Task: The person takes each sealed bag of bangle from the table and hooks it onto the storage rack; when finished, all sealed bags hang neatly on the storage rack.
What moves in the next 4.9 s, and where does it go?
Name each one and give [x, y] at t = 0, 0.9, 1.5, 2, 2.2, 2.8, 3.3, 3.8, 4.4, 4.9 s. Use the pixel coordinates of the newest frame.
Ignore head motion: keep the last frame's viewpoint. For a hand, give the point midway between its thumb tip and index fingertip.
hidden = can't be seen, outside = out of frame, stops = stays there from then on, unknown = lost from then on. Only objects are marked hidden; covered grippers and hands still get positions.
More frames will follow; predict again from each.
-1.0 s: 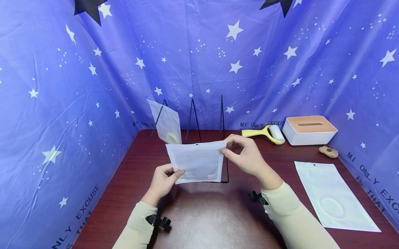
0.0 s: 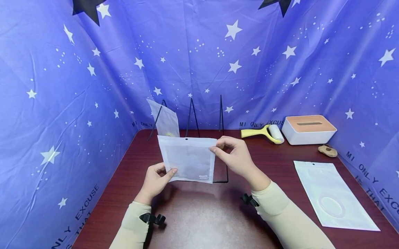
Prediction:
white translucent bag with pale bangle: [188, 159] [187, 158] [189, 155] [189, 150] [189, 149] [190, 143] [191, 138] [191, 134] [191, 130] [191, 128]
left hand: [178, 170] [176, 170] [174, 166] [173, 161] [173, 159] [174, 152] [175, 147] [176, 143] [176, 139] [176, 138]
right hand: [215, 150] [214, 149] [214, 144] [213, 140] [213, 138] [213, 133] [212, 127] [212, 122] [212, 118] [212, 115]

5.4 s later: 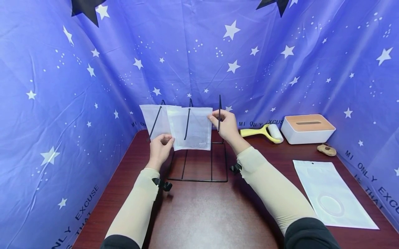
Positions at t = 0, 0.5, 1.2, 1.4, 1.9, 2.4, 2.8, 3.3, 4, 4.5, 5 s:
left hand: [175, 138] [175, 138] [174, 141] [174, 143] [172, 146] [170, 155] [171, 161] [168, 166] [170, 169] [172, 172] [172, 173]
right hand: [211, 116] [211, 115] [212, 117] [215, 117] [227, 123] [238, 132] [244, 139] [258, 136] [285, 127] [299, 131] [314, 140]

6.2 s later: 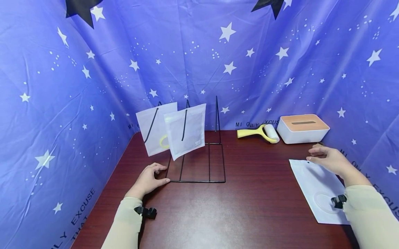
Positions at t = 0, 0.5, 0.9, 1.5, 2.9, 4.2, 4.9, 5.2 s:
white translucent bag with pinkish bangle: [324, 191] [324, 191] [323, 191] [321, 192] [306, 181] [293, 169] [286, 156] [281, 153]
right hand: [313, 155] [318, 159] [320, 159] [320, 162] [313, 151] [311, 140] [310, 135] [308, 132]

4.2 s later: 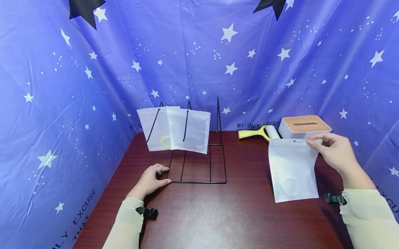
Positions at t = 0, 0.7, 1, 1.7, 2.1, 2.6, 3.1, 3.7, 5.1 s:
white translucent bag with pinkish bangle: [294, 170] [287, 156] [282, 152] [269, 154] [261, 157] [253, 157] [245, 153] [230, 155] [215, 159]
left hand: [172, 176] [172, 176] [172, 176] [172, 176] [172, 176] [172, 175] [177, 171] [194, 170] [199, 173]
right hand: [313, 141] [312, 136] [310, 133] [297, 134] [288, 137] [281, 135] [272, 132] [256, 134] [238, 144]

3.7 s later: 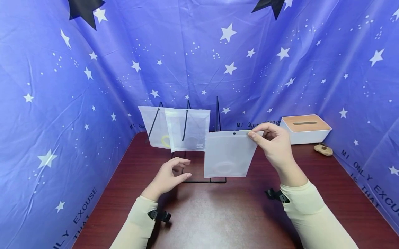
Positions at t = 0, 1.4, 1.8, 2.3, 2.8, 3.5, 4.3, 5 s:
white translucent bag with pinkish bangle: [229, 154] [215, 158] [217, 159] [215, 157] [215, 155] [215, 151] [214, 142] [214, 134]
left hand: [193, 169] [198, 172] [198, 172] [197, 172] [198, 171] [199, 167] [198, 157] [199, 149]
right hand: [254, 133] [237, 143] [240, 144] [237, 142] [236, 140] [239, 138] [235, 127] [235, 118]

